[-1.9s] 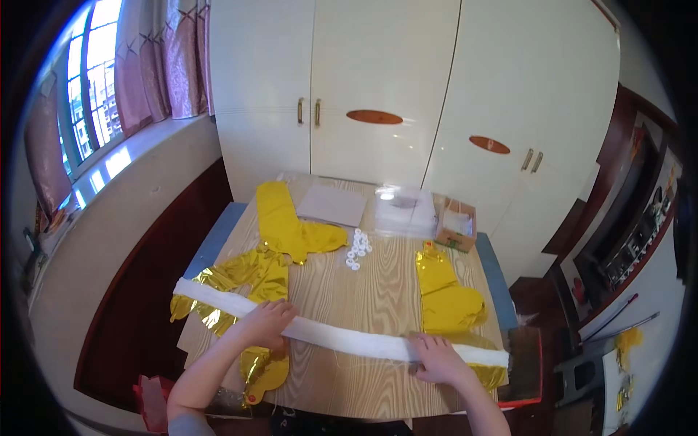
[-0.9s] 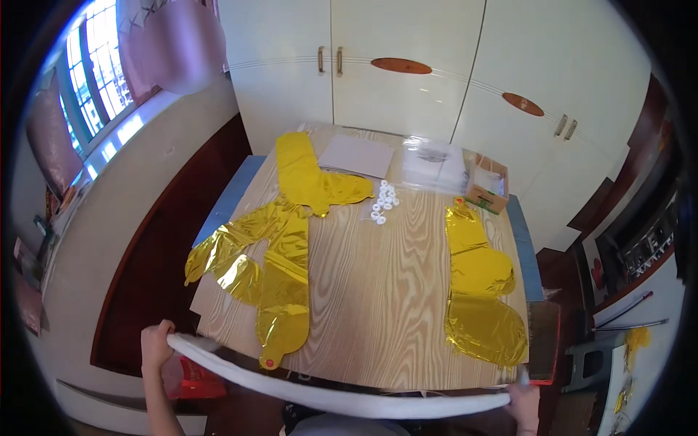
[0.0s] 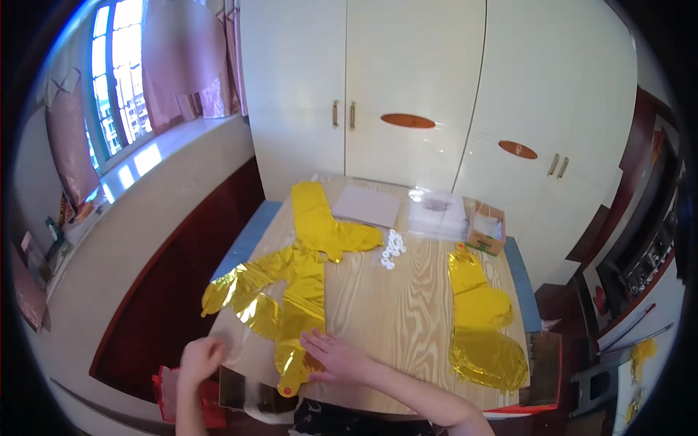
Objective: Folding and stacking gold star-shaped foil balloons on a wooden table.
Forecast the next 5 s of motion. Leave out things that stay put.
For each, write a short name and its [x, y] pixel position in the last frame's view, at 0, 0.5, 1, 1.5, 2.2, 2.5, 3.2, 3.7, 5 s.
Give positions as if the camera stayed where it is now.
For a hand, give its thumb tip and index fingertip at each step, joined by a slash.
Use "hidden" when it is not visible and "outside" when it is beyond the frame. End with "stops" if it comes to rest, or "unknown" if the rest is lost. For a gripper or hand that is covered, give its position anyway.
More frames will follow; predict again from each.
gold foil A-shaped balloon: [284, 296] [281, 286] [274, 277] [231, 228] [213, 209] [192, 192] [404, 329] [441, 341] [450, 341]
left hand: [223, 347]/[222, 345] [291, 327]/[294, 300] [248, 283]/[247, 277] [178, 204]/[183, 191] [163, 176]/[169, 168] [152, 162]/[156, 152] [404, 395]/[430, 383] [381, 366]/[393, 328] [389, 380]/[402, 352]
right hand: [308, 374]/[305, 340] [312, 338]/[314, 338] [305, 326]/[311, 299] [303, 332]/[310, 305] [304, 341]/[309, 313] [304, 341]/[310, 312] [450, 331]/[456, 311] [442, 345]/[450, 321] [473, 340]/[474, 333]

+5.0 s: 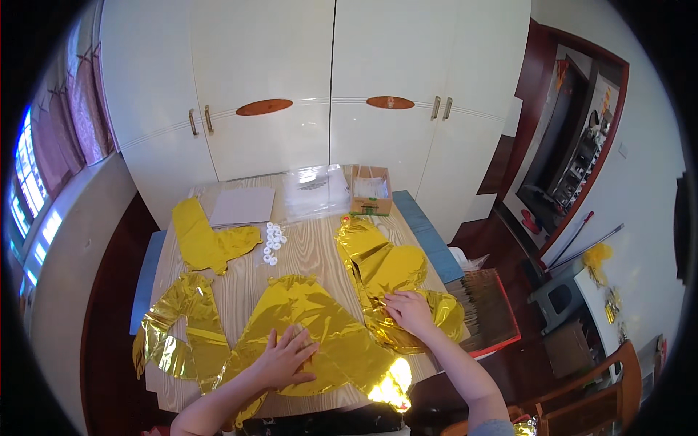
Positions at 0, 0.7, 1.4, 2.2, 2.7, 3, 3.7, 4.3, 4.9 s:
gold foil A-shaped balloon: [311, 340] [286, 357] stops
gold foil lobed balloon: [393, 283] [377, 279] [483, 203] [313, 329] [317, 341] [319, 347] stops
stack of gold foil lobed balloons: hidden hidden [387, 285] [387, 285] [387, 285] [387, 285] [389, 282] [394, 284] [401, 280]
left hand: [313, 377]/[314, 345] [354, 310]/[352, 318] [372, 309]/[368, 314] [298, 353]/[303, 325] [303, 358]/[306, 329] [307, 360]/[309, 330] [302, 372]/[303, 340] unknown
right hand: [387, 309]/[386, 301] [385, 293]/[385, 293] [505, 200]/[498, 201] [288, 392]/[283, 381] [322, 390]/[316, 371] [402, 334]/[410, 315] [377, 336]/[370, 315] [376, 324]/[370, 303] [348, 270]/[340, 254]

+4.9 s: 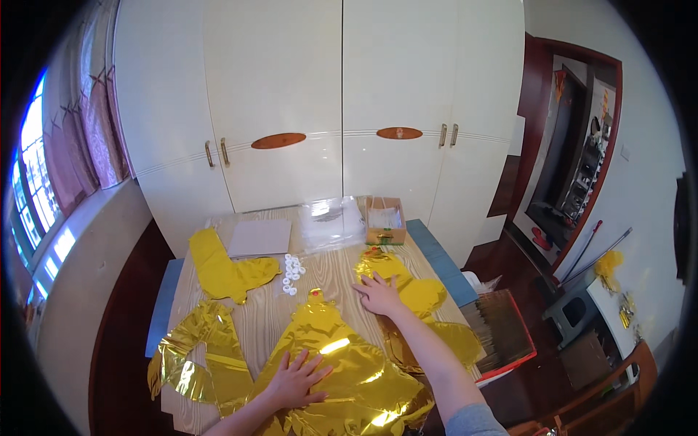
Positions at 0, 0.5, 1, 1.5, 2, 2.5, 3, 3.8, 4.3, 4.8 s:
stack of gold foil lobed balloons: [417, 305] [432, 304] stops
right hand: [365, 297]/[357, 283] [394, 279]/[392, 268] [376, 283]/[377, 264] [342, 252]/[334, 237] [327, 237]/[332, 227] [336, 237]/[329, 228] [337, 250]/[336, 244] [340, 362]/[335, 336] [344, 358]/[340, 333] [345, 357]/[341, 332]

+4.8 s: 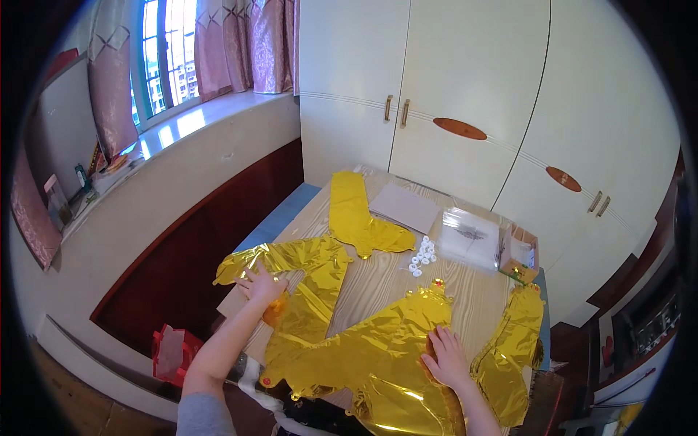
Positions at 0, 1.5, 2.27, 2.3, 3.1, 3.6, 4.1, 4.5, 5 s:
gold foil A-shaped balloon: [354, 358] [354, 358] [368, 348] [369, 347] [367, 355] [373, 358] [382, 352] [381, 351] [388, 344]
gold foil lobed balloon: [406, 365] [406, 365] [401, 351] [401, 351] [398, 359] [394, 362] [407, 355] [404, 354] [412, 348]
left hand: [288, 281]/[256, 261] [312, 279]/[316, 260] [347, 361]/[361, 337] [348, 360]/[361, 337] [371, 354]/[384, 329] [374, 352]/[381, 323] [380, 355]/[393, 329] [376, 358]/[390, 330] [383, 357]/[397, 330]
right hand: [423, 357]/[433, 333] [421, 358]/[433, 334] [417, 351]/[426, 327] [417, 351]/[426, 327] [416, 369]/[420, 345] [405, 380]/[412, 355] [446, 346]/[452, 330] [441, 340]/[447, 325] [442, 339]/[452, 325]

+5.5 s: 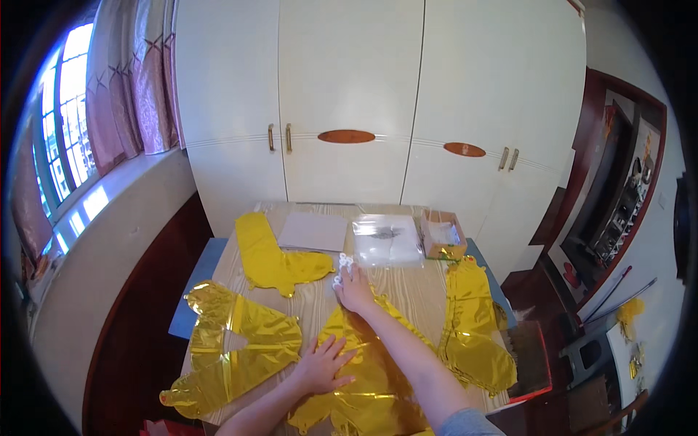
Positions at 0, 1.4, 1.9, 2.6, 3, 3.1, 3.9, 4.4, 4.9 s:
left hand: [353, 378]/[353, 350] [343, 373]/[341, 345] [352, 376]/[354, 346] [357, 373]/[356, 342] [351, 359]/[349, 331] [332, 330]/[327, 307] [269, 292]/[272, 283] [269, 273]/[266, 276] [273, 280]/[271, 280]
right hand: [338, 286]/[346, 267] [405, 356]/[399, 341] [404, 364]/[399, 345] [409, 356]/[403, 339] [389, 350]/[386, 332] [367, 340]/[363, 322] [290, 291]/[295, 288] [292, 301]/[298, 293] [292, 283]/[300, 283]

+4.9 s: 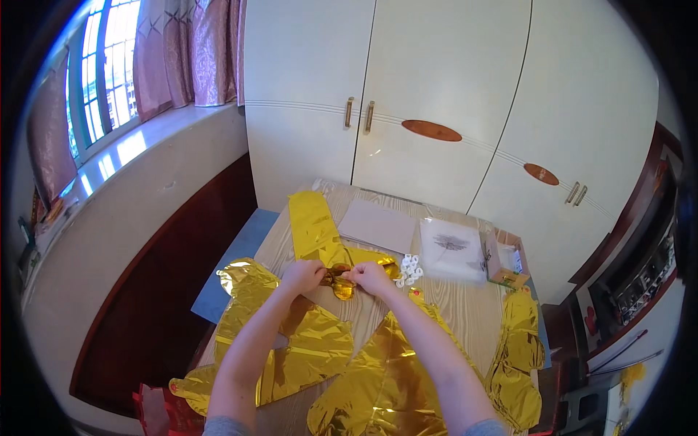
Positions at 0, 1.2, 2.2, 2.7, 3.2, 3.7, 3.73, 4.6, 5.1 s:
gold foil L-shaped balloon: [325, 253] [340, 246] [312, 244] [318, 243] [269, 192] [170, 160] [173, 162] [437, 264] [436, 308]
stack of gold foil L-shaped balloons: hidden hidden [333, 281] [333, 281] [328, 263] [313, 261] [320, 262] [382, 306] hidden
left hand: [325, 271]/[321, 270] [320, 254]/[317, 254] [296, 226]/[294, 224] [296, 237]/[295, 232] [241, 172]/[240, 168] [119, 141]/[119, 145] [124, 141]/[124, 143] [392, 230]/[373, 225] [410, 254]/[402, 250]
right hand: [345, 278]/[353, 280] [334, 290]/[340, 276] [328, 266]/[330, 243] [355, 252]/[350, 240] [320, 290]/[316, 278] [309, 294]/[305, 282] [312, 295]/[308, 282] outside/[404, 431] outside

